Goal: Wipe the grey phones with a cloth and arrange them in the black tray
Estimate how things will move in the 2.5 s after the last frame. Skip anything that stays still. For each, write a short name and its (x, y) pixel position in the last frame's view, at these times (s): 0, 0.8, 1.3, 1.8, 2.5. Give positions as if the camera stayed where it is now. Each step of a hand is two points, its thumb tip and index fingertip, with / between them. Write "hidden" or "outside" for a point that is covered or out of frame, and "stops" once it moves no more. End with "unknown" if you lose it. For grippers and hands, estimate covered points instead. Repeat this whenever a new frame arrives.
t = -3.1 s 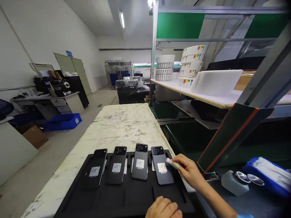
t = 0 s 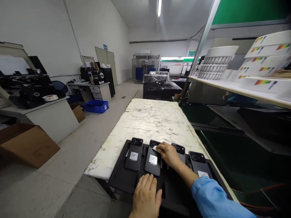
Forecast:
small white cloth: (156, 148) (147, 178) (244, 196) outside outside
left hand: (158, 188)/(157, 179) (156, 194)/(158, 194) unknown
right hand: (158, 150)/(155, 151) (152, 177)/(149, 177) (249, 195)/(243, 190) outside outside

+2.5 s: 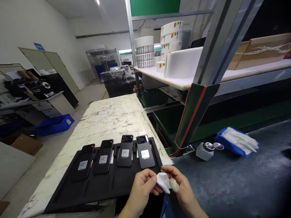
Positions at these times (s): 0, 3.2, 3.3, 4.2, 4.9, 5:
small white cloth: (164, 182) hidden (113, 150) (87, 152) (85, 153) (80, 154)
left hand: (159, 175)/(158, 181) (69, 168)/(67, 163) (72, 170)/(71, 164) (78, 167)/(75, 154) (80, 166)/(79, 153) (80, 166)/(79, 153)

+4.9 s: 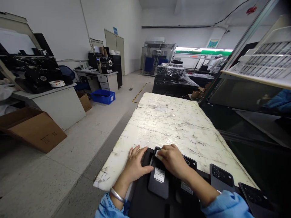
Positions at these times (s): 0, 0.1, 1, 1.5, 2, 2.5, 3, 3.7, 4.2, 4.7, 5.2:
small white cloth: (158, 155) (152, 151) (154, 151) (155, 153) (159, 156) (168, 154) (165, 148) (170, 153) (161, 147) (160, 155) (167, 154)
right hand: (158, 152)/(157, 154) (154, 149)/(153, 151) (157, 151)/(156, 153) (158, 152)/(158, 157) (163, 153)/(163, 158) (167, 151)/(166, 155) (166, 145)/(166, 147) (170, 150)/(170, 152) (164, 145)/(164, 148) (162, 153)/(161, 157) (167, 151)/(166, 156)

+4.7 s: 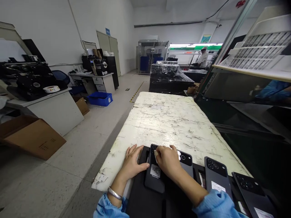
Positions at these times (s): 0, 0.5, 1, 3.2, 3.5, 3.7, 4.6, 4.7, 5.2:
small white cloth: (156, 152) (163, 151) (154, 143) hidden (193, 166) (161, 150) (149, 149) (154, 157) (148, 149)
left hand: (147, 164)/(143, 146) (147, 164)/(143, 146) (147, 164)/(143, 146) (155, 165)/(151, 144) (155, 163)/(149, 144) (154, 164)/(150, 145) stops
right hand: (158, 150)/(157, 154) (162, 148)/(161, 152) (155, 141)/(156, 144) unknown

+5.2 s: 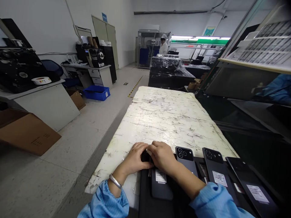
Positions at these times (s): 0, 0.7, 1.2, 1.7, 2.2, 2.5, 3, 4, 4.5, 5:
small white cloth: (148, 150) (167, 151) (211, 159) (185, 149) (186, 150) (197, 161) (194, 161) (180, 150) (196, 158) (178, 152)
left hand: (153, 166)/(151, 147) (153, 165)/(150, 146) (151, 158)/(148, 146) (201, 206)/(207, 201) (207, 215)/(207, 202) (206, 213)/(207, 203) (206, 213)/(206, 203) (202, 209)/(205, 203) (209, 210)/(209, 202) (210, 210)/(209, 204)
right hand: (150, 149)/(150, 152) (169, 151)/(167, 153) (216, 157)/(212, 157) (187, 147)/(185, 149) (190, 148)/(186, 149) (199, 156)/(193, 157) (197, 161)/(192, 162) (182, 151)/(182, 154) (196, 155)/(194, 156) (180, 151)/(179, 155)

